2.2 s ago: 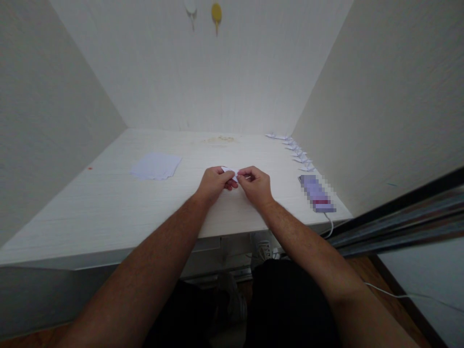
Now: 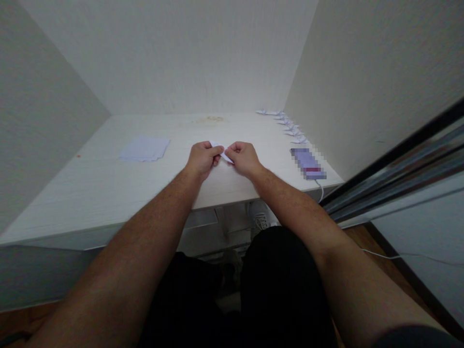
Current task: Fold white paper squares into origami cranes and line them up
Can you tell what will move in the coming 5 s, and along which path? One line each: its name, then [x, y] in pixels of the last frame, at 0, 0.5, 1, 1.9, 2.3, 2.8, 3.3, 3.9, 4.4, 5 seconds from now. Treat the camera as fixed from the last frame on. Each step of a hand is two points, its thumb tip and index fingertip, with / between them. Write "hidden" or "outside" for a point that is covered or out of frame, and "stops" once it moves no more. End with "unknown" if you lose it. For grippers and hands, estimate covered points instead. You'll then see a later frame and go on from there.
left hand: [225, 150]/[219, 151] [223, 148]/[218, 151] [225, 150]/[220, 152] [204, 129]/[219, 141] [222, 149]/[220, 141] [226, 152]/[220, 153] [226, 153]/[226, 155] [223, 151]/[222, 154] [223, 149]/[223, 153] [225, 147]/[220, 146]
right hand: [223, 151]/[227, 155] [224, 152]/[227, 155] [224, 152]/[227, 156] [225, 149]/[224, 148] [228, 148]/[227, 140] [226, 148]/[228, 151] [228, 150]/[227, 152] [225, 151]/[221, 154] [226, 151]/[219, 151] [226, 147]/[226, 147]

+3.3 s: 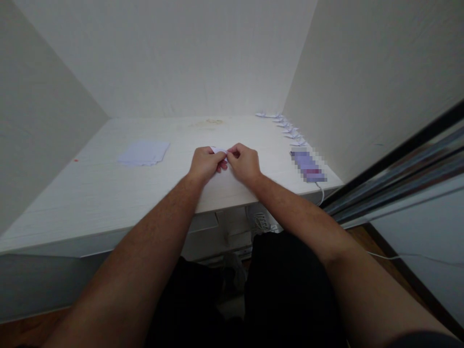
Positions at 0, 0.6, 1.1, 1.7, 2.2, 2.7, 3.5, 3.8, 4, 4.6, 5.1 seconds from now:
left hand: [226, 156]/[226, 159] [223, 154]/[223, 157] [224, 153]/[224, 157] [225, 150]/[221, 150] [225, 152]/[222, 150] [226, 153]/[223, 152] stops

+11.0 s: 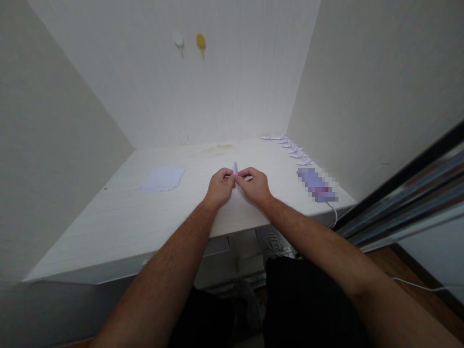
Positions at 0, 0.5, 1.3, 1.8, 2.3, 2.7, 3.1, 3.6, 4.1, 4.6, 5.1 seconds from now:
white origami crane: [236, 173] [237, 173] [237, 175] [238, 176] [238, 179] [239, 181] [241, 182] [242, 180] [238, 177] [237, 177] [237, 182]

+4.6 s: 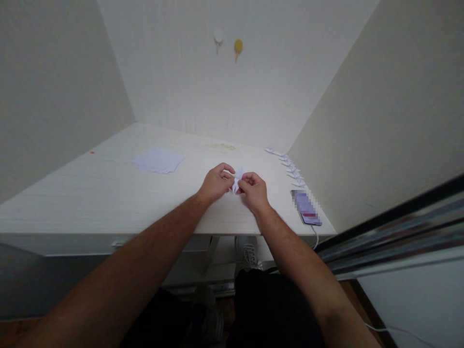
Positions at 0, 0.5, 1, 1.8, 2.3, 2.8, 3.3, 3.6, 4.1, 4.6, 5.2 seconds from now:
left hand: [236, 182]/[234, 174] [235, 183]/[235, 180] [235, 184]/[235, 181] [236, 182]/[232, 177] [237, 184]/[234, 179] [237, 185]/[233, 177] [238, 186]/[235, 182] [236, 186]/[234, 183] [234, 185]/[233, 182] [237, 184]/[237, 181] [239, 186]/[237, 184]

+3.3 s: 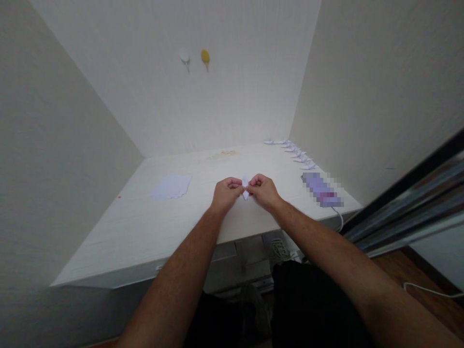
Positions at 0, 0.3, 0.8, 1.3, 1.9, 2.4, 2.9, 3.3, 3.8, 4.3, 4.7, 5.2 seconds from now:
white origami crane: [246, 189] [244, 187] [243, 189] [245, 182] [247, 185] [248, 188] [248, 193] [248, 193] [239, 171] [236, 174] stops
left hand: [245, 188]/[242, 185] [243, 188]/[241, 187] [242, 188]/[240, 185] [244, 187]/[243, 183] [247, 187]/[244, 187] [246, 189]/[245, 186] [247, 189]/[246, 185] [246, 190]/[246, 186] [238, 167]/[236, 165] [237, 171]/[234, 169] stops
right hand: [245, 189]/[252, 185] [245, 188]/[251, 186] [243, 189]/[248, 187] [244, 185]/[247, 184] [248, 186]/[251, 185] [248, 188]/[251, 185] [247, 190]/[250, 186] [250, 191]/[250, 188] [241, 169]/[240, 166] [238, 170]/[238, 169] [232, 169]/[235, 170] [232, 170]/[236, 171]

